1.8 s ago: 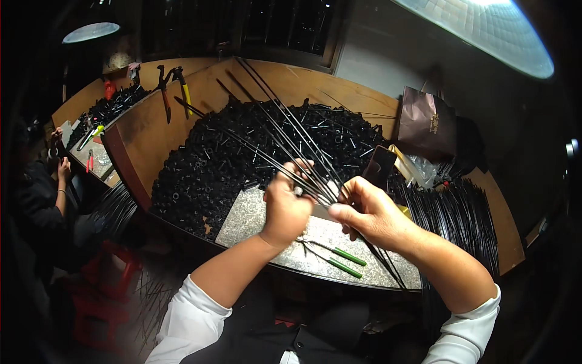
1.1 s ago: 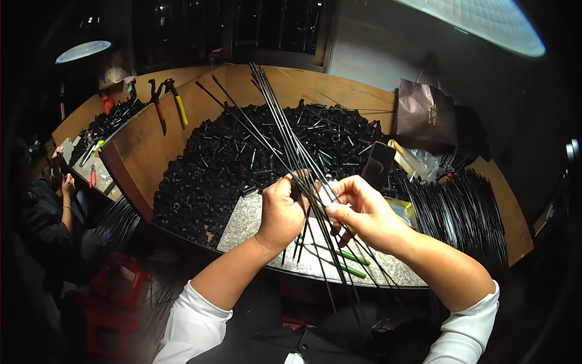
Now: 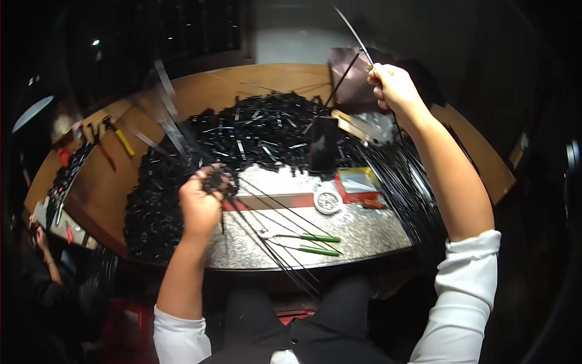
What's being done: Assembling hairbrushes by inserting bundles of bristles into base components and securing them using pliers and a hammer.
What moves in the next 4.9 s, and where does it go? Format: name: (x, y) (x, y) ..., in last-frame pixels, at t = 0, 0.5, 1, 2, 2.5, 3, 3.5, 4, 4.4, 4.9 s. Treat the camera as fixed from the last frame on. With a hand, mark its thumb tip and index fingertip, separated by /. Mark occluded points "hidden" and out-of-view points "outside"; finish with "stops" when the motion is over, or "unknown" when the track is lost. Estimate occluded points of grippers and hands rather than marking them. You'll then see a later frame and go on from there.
bundle of long black ribs: (216, 182) (212, 199) (220, 208) (265, 179) (257, 216) (289, 239) (284, 235) (285, 236) (284, 235) (285, 241)
single thin black rib: (376, 71) (434, 182) hidden hidden hidden hidden hidden hidden hidden hidden
green-handled pliers: (302, 242) (302, 242) (297, 242) (343, 226) stops
thin silver wire: hidden hidden hidden hidden hidden hidden hidden hidden (345, 168) (296, 192)
left hand: (223, 177)/(219, 170) (211, 181)/(212, 172) (216, 180)/(215, 171) (261, 162)/(263, 158) (281, 231)/(287, 219) (296, 284)/(301, 250) (296, 280)/(294, 241) (299, 280)/(292, 241) (297, 277)/(292, 241) (289, 279)/(293, 244)
right hand: (372, 68)/(371, 81) (431, 178)/(433, 177) (309, 252)/(313, 231) (297, 241)/(285, 238) (294, 291)/(296, 294) (302, 296)/(305, 288) (355, 191)/(352, 186) (367, 184)/(368, 182) (354, 173)/(351, 170) (308, 194)/(308, 192)

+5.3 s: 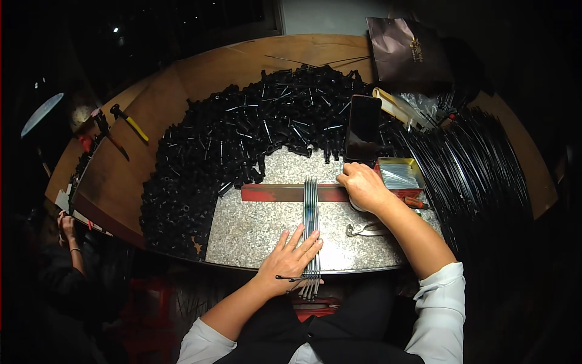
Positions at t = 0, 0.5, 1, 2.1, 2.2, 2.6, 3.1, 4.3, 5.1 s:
thin silver wire: (329, 181) (328, 181) (329, 182) (320, 183) (319, 183) (315, 184) (316, 181) (325, 182) (322, 181)
left hand: (321, 281)/(320, 242) (322, 281)/(319, 241) (321, 281)/(318, 242) (319, 282)/(321, 246) (319, 282)/(321, 245) (320, 283)/(321, 244) (320, 284)/(321, 244) (308, 277)/(321, 241) unknown
right hand: (349, 184)/(344, 180) (346, 184)/(345, 183) (348, 185)/(344, 181) (337, 182)/(337, 180) (336, 181)/(335, 180) (333, 184)/(327, 181) (329, 179)/(321, 174) (348, 182)/(337, 174) (339, 181)/(331, 175)

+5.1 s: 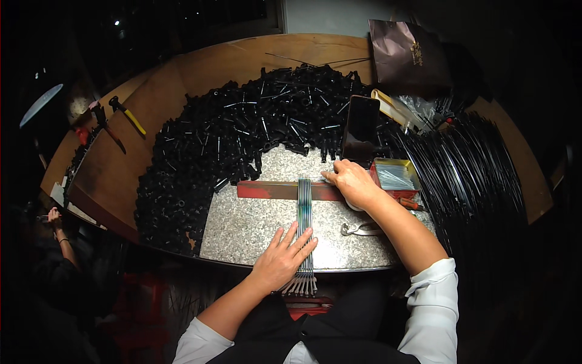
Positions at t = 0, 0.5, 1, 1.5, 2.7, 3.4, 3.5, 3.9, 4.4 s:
bundle of long black ribs: (305, 235) (305, 235) (306, 232) (292, 243) (312, 258) (284, 255) (278, 255) (275, 255) (272, 244)
thin silver wire: hidden hidden hidden hidden (351, 265) (334, 264) (338, 267) (342, 270) (283, 268)
right hand: (335, 181)/(328, 174) (323, 179)/(316, 172) (409, 174)/(408, 174) (412, 165)/(413, 162) (382, 269)/(364, 259) (374, 272)/(341, 261) (378, 265)/(351, 256) (377, 269)/(347, 266) (319, 287)/(291, 266)

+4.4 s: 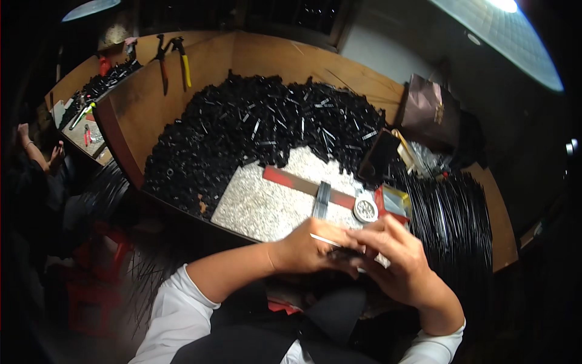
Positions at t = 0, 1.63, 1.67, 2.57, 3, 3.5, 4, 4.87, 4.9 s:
bundle of long black ribs: (320, 220) (319, 249) (319, 250) (368, 244) (316, 260) (331, 265) (310, 278) stops
thin silver wire: (327, 241) (349, 275) (350, 275) (326, 264) (315, 259) hidden hidden hidden hidden
left hand: (354, 269)/(362, 249) (284, 213)/(290, 215) (278, 220)/(285, 221) (270, 238)/(279, 232) (340, 234)/(349, 196) (366, 301)/(371, 236) (308, 241)/(312, 231) (218, 154)/(213, 150) (216, 154)/(212, 152)
right hand: (359, 260)/(353, 234) (302, 296)/(295, 283) (295, 291)/(286, 280) (332, 257)/(330, 261) (296, 279)/(298, 278) (308, 272)/(306, 267) (314, 255)/(309, 257) stops

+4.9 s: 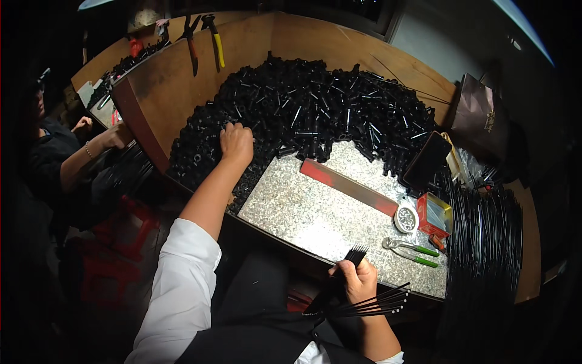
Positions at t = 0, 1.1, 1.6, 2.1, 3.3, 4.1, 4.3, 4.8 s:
short black plastic runner sleeve: hidden (327, 219) (336, 228) (340, 230) hidden (343, 237) stops
thin silver wire: (359, 249) (354, 247) (351, 247) (349, 244) (345, 245) stops
left hand: (251, 138)/(246, 137) (326, 214)/(335, 204) (334, 227)/(343, 213) (337, 229)/(345, 216) unknown
right hand: (343, 259)/(338, 267) (341, 259)/(333, 266) (338, 258)/(330, 266) (339, 257)/(330, 264) (334, 260)/(327, 263) (335, 259)/(328, 260) (331, 263)/(327, 264) (329, 267)/(327, 261)

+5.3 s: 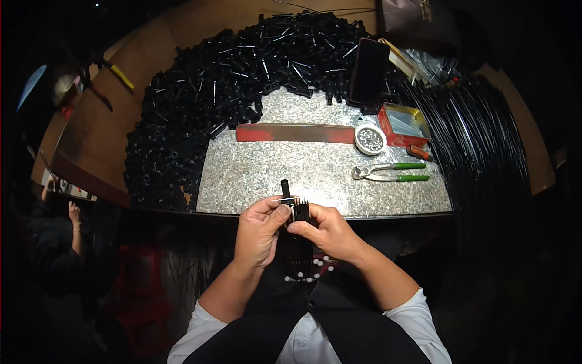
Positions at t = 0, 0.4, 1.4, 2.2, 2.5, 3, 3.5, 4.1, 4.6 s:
bundle of long black ribs: (300, 246) (297, 246) (301, 245) (295, 232) (297, 234) (304, 243) (306, 240) (301, 242) (301, 240)
short black plastic runner sleeve: (286, 192) (282, 192) (286, 193) (292, 184) (297, 183) (308, 189) (310, 190) (304, 191) (299, 195)
black plastic stepped cap: hidden hidden hidden hidden (307, 97) (300, 162) (301, 167) stops
thin silver wire: (293, 200) (290, 200) (293, 200) (300, 186) (303, 186) (305, 194) (306, 196) (302, 194) hidden
left hand: (286, 210)/(290, 201) (275, 203)/(291, 199) (279, 203)/(301, 196) (284, 191)/(306, 180) (287, 193)/(308, 180) (298, 200)/(321, 194) (303, 203)/(325, 205) (298, 199)/(321, 202) (291, 198)/(312, 191)
right hand: (290, 226)/(292, 225) (288, 222)/(290, 226) (291, 220)/(294, 228) (306, 93)/(304, 89) (311, 101)/(302, 87) (308, 161)/(295, 132) (298, 174)/(297, 145) (297, 173)/(297, 146) (303, 210)/(305, 190)

